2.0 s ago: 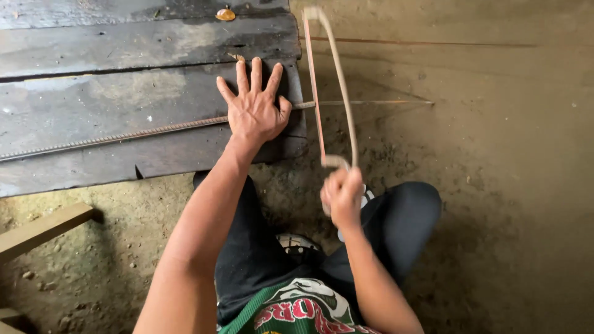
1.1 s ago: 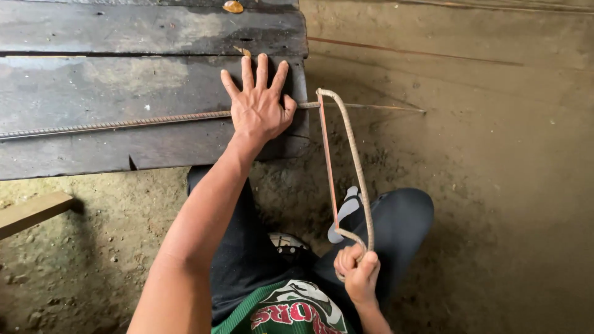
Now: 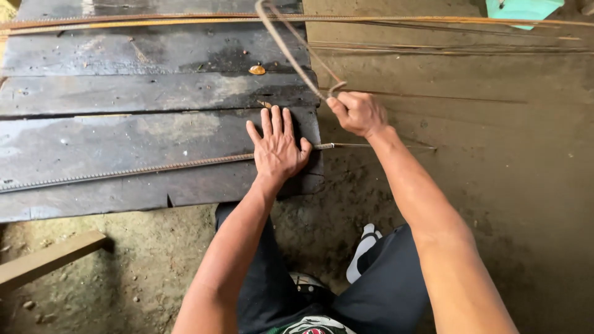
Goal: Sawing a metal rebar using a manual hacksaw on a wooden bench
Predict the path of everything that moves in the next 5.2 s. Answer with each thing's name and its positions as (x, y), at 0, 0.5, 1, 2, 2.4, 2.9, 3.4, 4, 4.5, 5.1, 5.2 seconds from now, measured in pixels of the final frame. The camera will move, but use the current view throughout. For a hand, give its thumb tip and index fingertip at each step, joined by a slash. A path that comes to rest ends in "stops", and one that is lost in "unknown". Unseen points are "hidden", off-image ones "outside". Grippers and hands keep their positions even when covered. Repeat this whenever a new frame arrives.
hacksaw with bent rebar frame: (299, 51) (292, 79) stops
short rebar piece with blue-gray tip: (388, 146) (388, 146) (399, 149) (443, 128) (442, 139) (435, 151) (395, 171) (530, 108) (465, 173) (404, 156) (405, 152)
left hand: (304, 143)/(285, 110) (303, 144)/(285, 112) (300, 145)/(284, 113) (310, 141)/(288, 110) (311, 144)/(287, 112) (311, 144)/(288, 113) (311, 143)/(289, 111) (311, 142)/(294, 109) (312, 146)/(291, 116) (314, 175)/(299, 130) (310, 186)/(298, 129)
right hand: (328, 102)/(346, 110) (382, 110)/(379, 114) (400, 145)/(402, 147) (460, 121)/(459, 124) (441, 134)/(438, 137) (435, 150)/(428, 152) (400, 171)/(401, 168) (557, 96)/(539, 98) (484, 169)/(461, 170) (376, 161)/(367, 161) (373, 156)/(363, 155)

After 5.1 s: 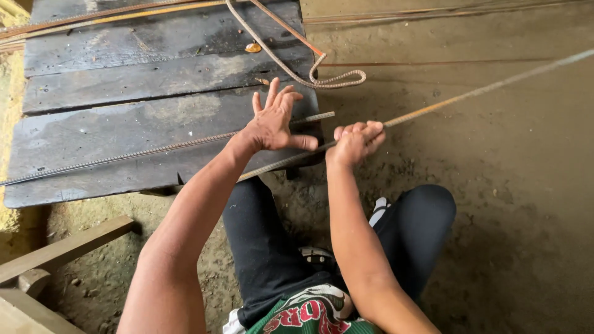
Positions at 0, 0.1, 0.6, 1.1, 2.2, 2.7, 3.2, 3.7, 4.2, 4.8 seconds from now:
long ribbed steel rebar: (167, 148) (167, 148) (167, 148) (167, 151) (235, 136) (240, 130) (249, 140) (273, 157) (294, 135) (323, 123)
short rebar piece with blue-gray tip: (408, 117) (409, 113) (390, 126) (411, 131) (517, 180) (505, 174) (512, 185) (516, 157) (507, 149) (440, 124)
left hand: (318, 142)/(301, 100) (315, 155)/(301, 100) (318, 134)/(296, 84) (318, 125)/(291, 113) (459, 92)/(452, 94) (459, 84)/(456, 90) (461, 100)/(460, 105) (476, 114)/(470, 118) (481, 111)/(473, 112) (516, 88)/(493, 108)
right hand: (380, 126)/(371, 126) (377, 122)/(368, 121) (355, 125)/(352, 141) (434, 124)/(428, 125) (564, 180)/(550, 180) (551, 164)/(542, 174) (552, 182)/(544, 189) (527, 154)/(519, 161) (523, 135)/(519, 134) (450, 124)/(448, 119)

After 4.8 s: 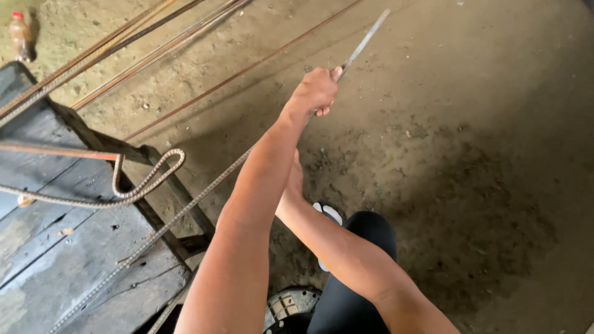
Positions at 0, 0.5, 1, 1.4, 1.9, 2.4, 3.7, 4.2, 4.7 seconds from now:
long ribbed steel rebar: (162, 230) (153, 236) (150, 241) (149, 242) (154, 245) (156, 238) (147, 249) (123, 253) (130, 259)
short rebar piece with blue-gray tip: (283, 158) (271, 178) (244, 169) (231, 183) (216, 197) (216, 192) (205, 202) (246, 168) (243, 143)
left hand: (339, 71)/(333, 98) (340, 66)/(330, 87) (343, 68)/(332, 91) (343, 83)/(327, 84) (329, 86)/(325, 89) (326, 88)/(323, 86) (327, 84)/(324, 95) (375, 92)/(373, 90) (328, 69)/(329, 77)
right hand: (290, 157)/(291, 144) (300, 163)/(297, 158) (320, 120)/(311, 122) (388, 61)/(394, 54) (357, 65)/(357, 58) (345, 67)/(350, 60) (341, 70)/(345, 66) (293, 80)/(295, 95) (334, 61)/(338, 71)

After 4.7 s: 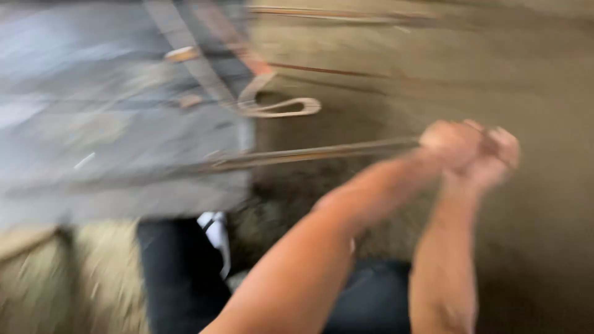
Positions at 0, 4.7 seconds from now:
long ribbed steel rebar: (204, 165) (255, 174)
short rebar piece with blue-gray tip: (353, 151) (406, 175)
left hand: (472, 153)/(467, 159) (359, 177)/(329, 172)
right hand: (501, 154)/(495, 164) (579, 168)/(589, 164)

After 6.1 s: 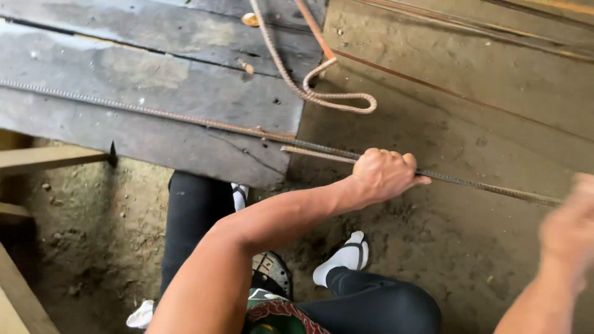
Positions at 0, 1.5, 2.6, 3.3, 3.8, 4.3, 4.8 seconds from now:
long ribbed steel rebar: (260, 134) (267, 149) (283, 153) (279, 151) (282, 154) stops
short rebar piece with blue-gray tip: (445, 179) (462, 170) (453, 174) (444, 172) (452, 172) stops
left hand: (427, 180)/(400, 170) (413, 165)/(403, 163) (301, 195)/(299, 191) (301, 159)/(295, 152) stops

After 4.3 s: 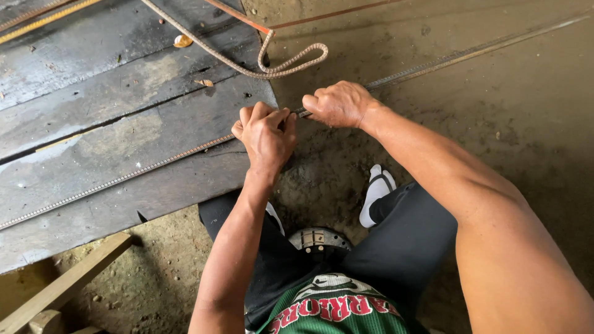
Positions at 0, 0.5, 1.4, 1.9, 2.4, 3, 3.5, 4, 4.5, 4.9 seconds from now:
hacksaw with bent rebar frame: (227, 35) (227, 35) (227, 35) (208, 24) (290, 62) (314, 151) (316, 163) (317, 165) (318, 173) (312, 162)
short rebar piece with blue-gray tip: (450, 62) (447, 64) (367, 120) (360, 119) stops
right hand: (310, 119)/(312, 105) (310, 117)/(312, 104) (297, 175)/(300, 172) (283, 83)/(278, 67) (338, 134)/(341, 146) (348, 209)/(346, 225) (352, 226)/(350, 244) (351, 233)/(350, 248) (352, 239)/(350, 257) (342, 225)/(341, 241)

